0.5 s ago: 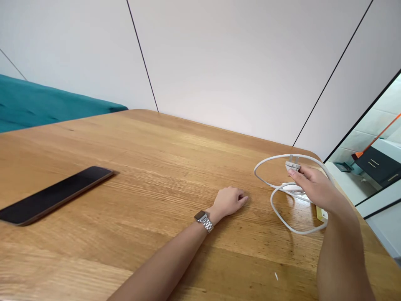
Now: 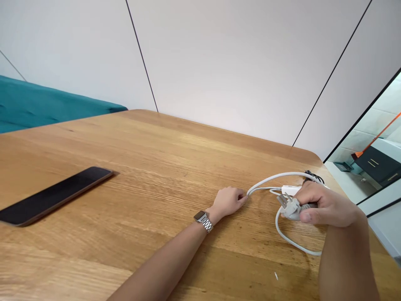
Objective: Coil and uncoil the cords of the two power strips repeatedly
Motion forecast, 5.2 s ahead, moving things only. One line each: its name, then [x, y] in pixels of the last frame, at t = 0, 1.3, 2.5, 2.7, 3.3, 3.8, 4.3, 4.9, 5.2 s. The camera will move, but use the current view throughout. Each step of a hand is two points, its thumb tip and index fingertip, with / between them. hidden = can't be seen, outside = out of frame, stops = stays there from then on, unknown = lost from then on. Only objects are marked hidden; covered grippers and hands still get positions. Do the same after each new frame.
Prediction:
small white power strip with white cord: [293, 191] [290, 205] [297, 207] [290, 201] [288, 200] [290, 202] [300, 196] [296, 196] [302, 199]
left hand: [246, 196]/[239, 204] [243, 199]/[234, 206] [266, 151]/[262, 163] [257, 146]/[244, 163] [250, 150]/[246, 164] [242, 158]/[233, 180] [272, 177]/[253, 187] [286, 185]/[282, 174] [272, 165]/[257, 165]
right hand: [298, 216]/[304, 227] [311, 159]/[301, 146] [265, 178]/[266, 187] [286, 164]/[285, 171] [282, 181]/[286, 177] [234, 238]/[243, 232] [304, 152]/[301, 159] [282, 157]/[282, 150] [315, 147]/[328, 142]

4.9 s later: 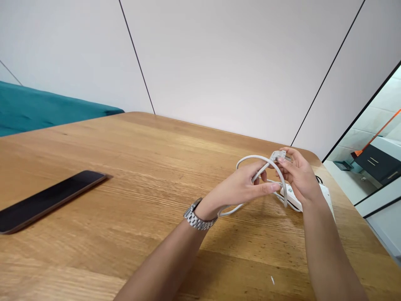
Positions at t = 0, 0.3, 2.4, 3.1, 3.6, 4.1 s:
small white power strip with white cord: [292, 197] [297, 201] [291, 198] [269, 207] [268, 213] [265, 207]
left hand: [280, 186]/[278, 175] [267, 166]/[252, 167] [154, 96]/[167, 117] [238, 136]/[222, 159] unknown
right hand: [277, 157]/[278, 151] [310, 147]/[324, 142] [288, 157]/[287, 165] [216, 212]/[238, 211] [244, 211]/[244, 207] [278, 165]/[284, 171]

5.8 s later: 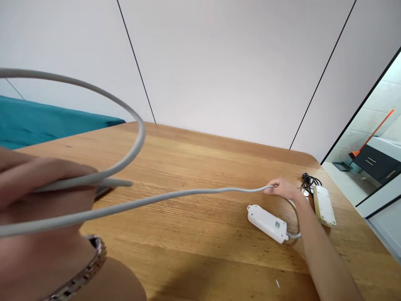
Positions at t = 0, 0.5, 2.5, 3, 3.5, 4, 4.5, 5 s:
small white power strip with white cord: [268, 223] [253, 248] [262, 200] [268, 200] [272, 214] [287, 233] [264, 212] [265, 218]
right hand: [263, 191]/[269, 194] [282, 163]/[285, 173] [273, 180]/[277, 186] [278, 157]/[283, 170] [275, 164]/[259, 182] [277, 189]/[257, 198] [262, 165]/[260, 171] [253, 172]/[256, 182]

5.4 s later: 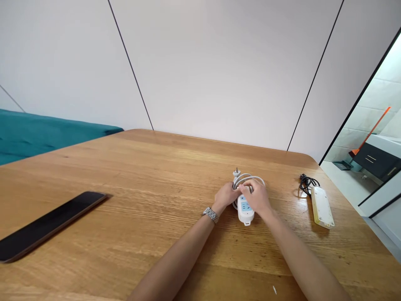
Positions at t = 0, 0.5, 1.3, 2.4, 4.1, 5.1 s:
small white power strip with white cord: [245, 207] [243, 194] [248, 188] [290, 168] stops
long cream power strip with black cord: [322, 207] [322, 207] [322, 207] [325, 212] [329, 221] [327, 231]
right hand: [241, 185]/[242, 188] [223, 224]/[223, 217] [240, 203]/[233, 194] [318, 203]/[318, 187] [295, 218]/[292, 205] [277, 190]/[275, 193]

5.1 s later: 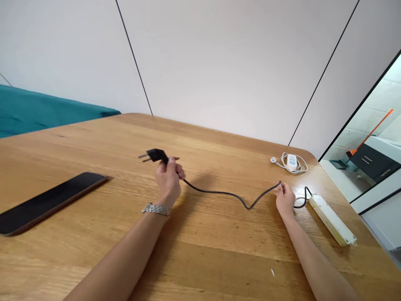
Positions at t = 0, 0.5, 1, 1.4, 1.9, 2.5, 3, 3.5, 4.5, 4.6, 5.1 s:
long cream power strip with black cord: [332, 220] [331, 220] [331, 221] [331, 226] [320, 222] [314, 219] [321, 225] [311, 219] [324, 236] [322, 235] [332, 243]
left hand: [173, 158]/[176, 160] [190, 161]/[192, 161] unknown
right hand: [278, 183]/[275, 186] [274, 194]/[267, 188] [251, 195]/[259, 199] [254, 191]/[255, 204] [234, 210]/[237, 214] [249, 204]/[256, 209] [256, 186]/[262, 200] [245, 193]/[250, 205] [271, 180]/[274, 193] [270, 181]/[272, 192] [266, 181]/[269, 192]

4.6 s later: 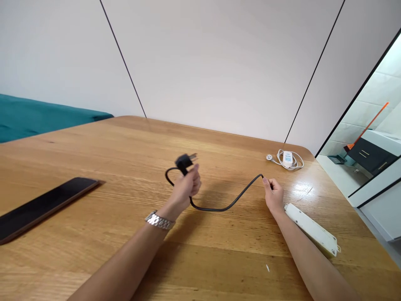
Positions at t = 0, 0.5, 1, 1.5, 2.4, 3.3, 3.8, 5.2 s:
long cream power strip with black cord: [311, 230] [317, 236] [314, 237] [308, 241] [304, 238] [295, 232] [288, 227] [288, 222]
left hand: [201, 163]/[191, 180] [175, 235]/[162, 257] [261, 258]/[234, 292] [242, 211]/[247, 231] [220, 176]/[210, 190] [213, 197]/[215, 253] [227, 204]/[229, 260] [221, 179]/[213, 188]
right hand: [264, 178]/[267, 189] [261, 179]/[265, 189] [256, 177]/[261, 189] [247, 182]/[255, 197] [236, 202]/[238, 210] [233, 201]/[229, 212] [228, 210]/[216, 221] [261, 218]/[265, 210]

